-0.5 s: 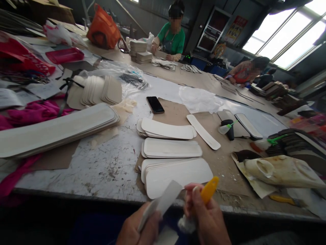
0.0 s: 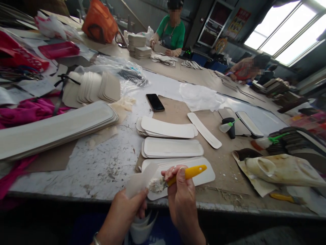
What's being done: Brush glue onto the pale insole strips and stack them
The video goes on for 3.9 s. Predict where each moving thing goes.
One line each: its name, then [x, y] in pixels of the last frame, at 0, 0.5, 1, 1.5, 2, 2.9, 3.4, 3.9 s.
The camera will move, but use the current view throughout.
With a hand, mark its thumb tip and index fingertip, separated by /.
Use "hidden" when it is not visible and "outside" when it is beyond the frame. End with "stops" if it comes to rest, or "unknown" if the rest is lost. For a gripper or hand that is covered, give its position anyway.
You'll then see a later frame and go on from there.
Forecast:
yellow-handled glue brush: [179, 177] [172, 187] [211, 191] [171, 173] [164, 170] [205, 167] [207, 168] [221, 176]
bunch of thin grey strips: [138, 186] [136, 198] [158, 226] [138, 188] [138, 183] hidden hidden [136, 184]
thin translucent strip: hidden [150, 177] [183, 206] [173, 188] [173, 184] [169, 183] [170, 183] [174, 180]
left hand: [152, 187]/[146, 207] [156, 195]/[146, 209] [168, 229]/[162, 237] [152, 187]/[147, 193] [153, 182]/[146, 193] unknown
right hand: [182, 168]/[173, 175] [157, 186]/[158, 186] [207, 174]/[206, 178] [164, 181]/[170, 186] [161, 176]/[165, 180] [204, 170]/[207, 171] [208, 169]/[211, 169] [219, 174]/[212, 175]

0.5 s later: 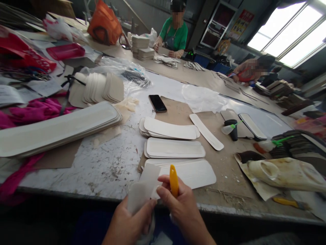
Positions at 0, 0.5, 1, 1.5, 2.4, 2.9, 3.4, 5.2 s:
yellow-handled glue brush: [174, 187] [212, 192] [173, 173] [166, 171] [206, 169] [208, 169] [222, 178] [228, 190]
bunch of thin grey strips: [139, 197] [160, 225] [140, 187] [140, 182] hidden hidden [138, 184] [126, 181]
pale rounded insole panel: [184, 175] [184, 175] [184, 175] [184, 175] [184, 175] [184, 175] [184, 175] [173, 184]
thin translucent strip: [152, 177] [185, 208] [175, 188] [174, 183] [172, 183] [174, 183] [177, 180] [173, 183]
left hand: [158, 195]/[148, 208] [169, 228]/[163, 236] [154, 187]/[148, 193] [155, 182]/[148, 192] unknown
right hand: [159, 186]/[160, 186] [209, 175]/[208, 179] [166, 182]/[172, 187] [162, 176]/[166, 180] [205, 171]/[208, 173] [209, 170]/[212, 170] [220, 175]/[213, 177] [215, 179]/[214, 190]

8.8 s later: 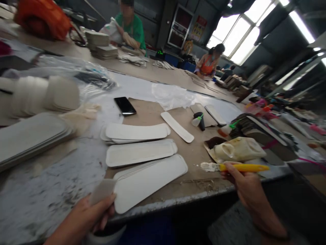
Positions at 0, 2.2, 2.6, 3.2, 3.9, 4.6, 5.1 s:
yellow-handled glue brush: [234, 167] [190, 172] [164, 191] [153, 191] [162, 180] [125, 183] [122, 185]
bunch of thin grey strips: [102, 194] [92, 201] [98, 207] [109, 220] [93, 210] [96, 201] [93, 201]
thin translucent strip: hidden hidden hidden [130, 197] [155, 204] [145, 192] [145, 191]
left hand: [118, 191]/[111, 215] [109, 199]/[103, 211] unknown
right hand: [223, 163]/[224, 164] [182, 170]/[180, 170] [151, 193]/[147, 194] [134, 197]/[139, 206] [150, 191]/[157, 196] [127, 188]/[134, 186] [127, 189]/[133, 186]

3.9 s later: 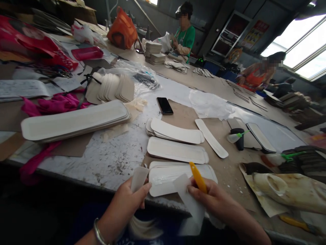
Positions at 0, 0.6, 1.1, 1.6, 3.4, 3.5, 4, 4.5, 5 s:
yellow-handled glue brush: [201, 183] [160, 172] [157, 173] [160, 175] [216, 175] [218, 174] [221, 176] [226, 191] [224, 166]
bunch of thin grey strips: [139, 182] [140, 176] [139, 175] [144, 176] [142, 177] [144, 178] [129, 179] [130, 175] [137, 148]
pale rounded insole panel: [181, 180] [181, 180] [181, 180] [181, 180] [181, 180] [183, 181] [173, 182] [175, 183] [180, 155]
thin translucent strip: [192, 203] [176, 187] [176, 188] [177, 188] [177, 181] [180, 182] [171, 182] [173, 183] [178, 156]
left hand: [152, 182]/[148, 184] [151, 178]/[147, 186] [149, 180]/[147, 184] [156, 178]/[149, 184] [157, 180]/[146, 191] [157, 180]/[148, 189] [148, 181]/[138, 191] [146, 180]/[134, 193] [151, 151]/[145, 158]
right hand: [189, 188]/[192, 196] [162, 177]/[166, 178] [161, 178]/[164, 177] [170, 183]/[172, 181] [217, 175]/[214, 180] [214, 176]/[212, 180] [213, 174]/[212, 182] [211, 180]/[215, 193] [212, 158]/[215, 170]

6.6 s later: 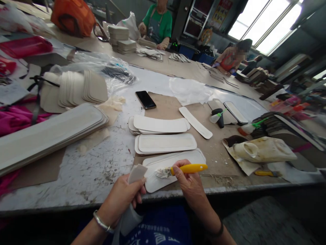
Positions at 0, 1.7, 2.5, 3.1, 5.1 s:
yellow-handled glue brush: [182, 170] [176, 186] [200, 181] [149, 168] [191, 154]
bunch of thin grey strips: [136, 178] [149, 196] [154, 205] [130, 175] hidden
thin translucent strip: hidden hidden [176, 190] [178, 185] [169, 174]
left hand: [150, 176]/[144, 191] [165, 197]/[161, 212] [166, 208]/[161, 221] [143, 174]/[137, 194] unknown
right hand: [174, 165]/[175, 169] [163, 184]/[163, 192] [188, 171]/[183, 172] [153, 177]/[156, 178] [196, 158]/[198, 158]

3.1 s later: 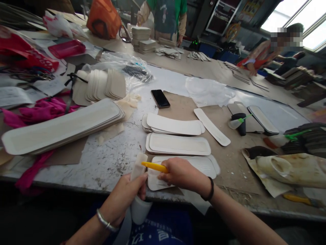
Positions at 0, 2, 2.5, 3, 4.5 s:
yellow-handled glue brush: [158, 167] [203, 160] [202, 159] [220, 162] [228, 154]
pale rounded insole panel: [181, 173] [181, 173] [181, 173] [181, 173] [175, 162]
thin translucent strip: [186, 191] [177, 177] [177, 177] [175, 176] [175, 162]
right hand: [161, 177]/[164, 179] [208, 165]/[210, 166] [208, 164]/[211, 165] [217, 166]/[216, 170] [216, 151]/[216, 163]

